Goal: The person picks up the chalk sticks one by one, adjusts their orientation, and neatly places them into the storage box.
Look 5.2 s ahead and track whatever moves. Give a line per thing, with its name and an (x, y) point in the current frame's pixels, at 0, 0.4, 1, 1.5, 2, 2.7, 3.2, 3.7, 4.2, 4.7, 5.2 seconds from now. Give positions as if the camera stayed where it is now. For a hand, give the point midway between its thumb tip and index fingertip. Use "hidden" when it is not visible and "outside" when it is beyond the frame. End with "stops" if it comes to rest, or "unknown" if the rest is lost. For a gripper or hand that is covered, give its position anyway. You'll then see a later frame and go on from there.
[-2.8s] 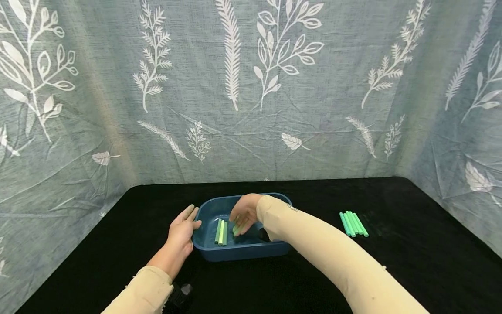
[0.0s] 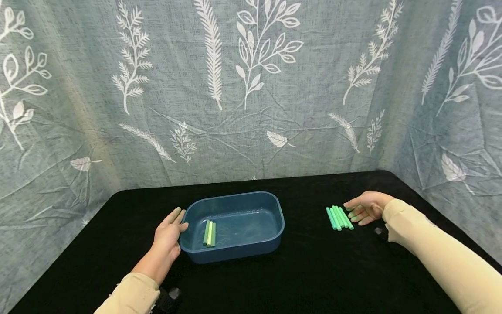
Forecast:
green chalk stick: (347, 218) (347, 218) (350, 218) (350, 212) (346, 187) (315, 174) (288, 177) (253, 194) (234, 205) (229, 214) (222, 226)
right hand: (334, 207) (331, 210) (332, 210) (336, 204) (330, 180) (300, 168) (274, 171) (241, 188) (224, 199) (218, 207) (212, 218)

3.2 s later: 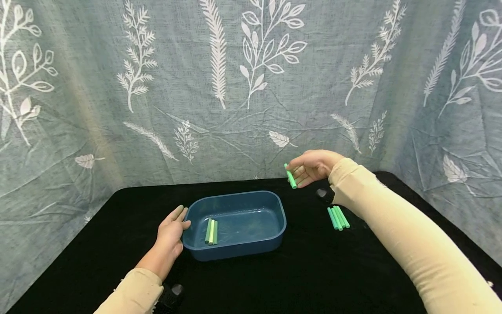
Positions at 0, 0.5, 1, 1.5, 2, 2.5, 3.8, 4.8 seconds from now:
green chalk stick: (290, 176) (256, 193) (237, 204) (231, 213) (225, 225) (219, 232) stops
right hand: (276, 170) (244, 187) (226, 198) (220, 205) (214, 217) (216, 216) (280, 191) (313, 193)

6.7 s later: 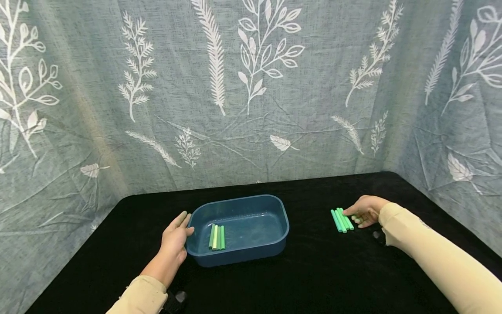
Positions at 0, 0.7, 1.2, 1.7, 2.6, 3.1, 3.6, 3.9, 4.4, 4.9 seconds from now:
green chalk stick: (347, 219) (349, 220) (352, 211) (338, 204) (301, 196) (280, 199) (260, 204) (251, 209) (238, 220) (232, 232)
right hand: (332, 213) (333, 213) (337, 207) (321, 202) (289, 193) (268, 194) (249, 201) (240, 205) (227, 216) (221, 227)

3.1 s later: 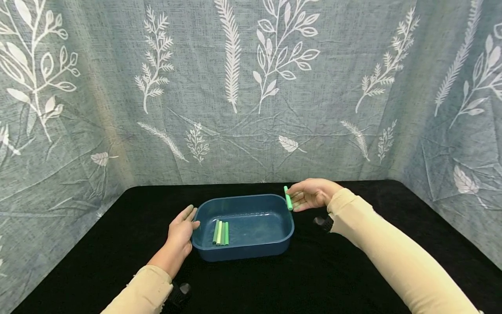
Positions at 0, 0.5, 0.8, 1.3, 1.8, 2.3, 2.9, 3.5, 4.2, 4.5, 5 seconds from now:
green chalk stick: (288, 198) (268, 203) (258, 206) (244, 217) (237, 229) (231, 233) stops
right hand: (276, 193) (256, 199) (247, 202) (233, 213) (226, 223) (234, 209) (258, 195) (289, 197) (319, 202) (327, 205) (334, 213)

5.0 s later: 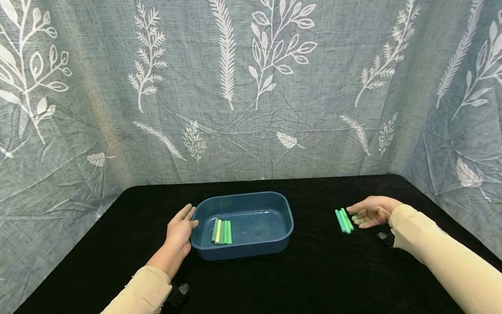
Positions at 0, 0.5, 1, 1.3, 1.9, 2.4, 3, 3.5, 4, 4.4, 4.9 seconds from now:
green chalk stick: (347, 219) (348, 219) (350, 219) (351, 220) (348, 194) (322, 183) (286, 189) (259, 196) (251, 205) (241, 215) (238, 223)
right hand: (333, 210) (334, 214) (335, 215) (336, 215) (331, 192) (308, 181) (274, 186) (250, 192) (241, 202) (231, 211) (229, 219)

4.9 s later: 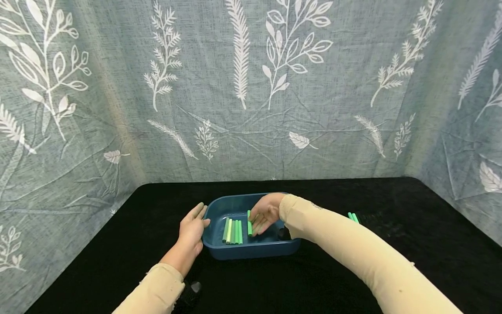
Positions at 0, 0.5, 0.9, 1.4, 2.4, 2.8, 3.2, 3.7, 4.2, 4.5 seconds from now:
green chalk stick: (249, 222) (250, 229) (259, 227) (260, 226) (243, 233) stops
right hand: (240, 219) (244, 216) (248, 212) (248, 214) (234, 225) (240, 203) (273, 187) (313, 193) (340, 205) (343, 213)

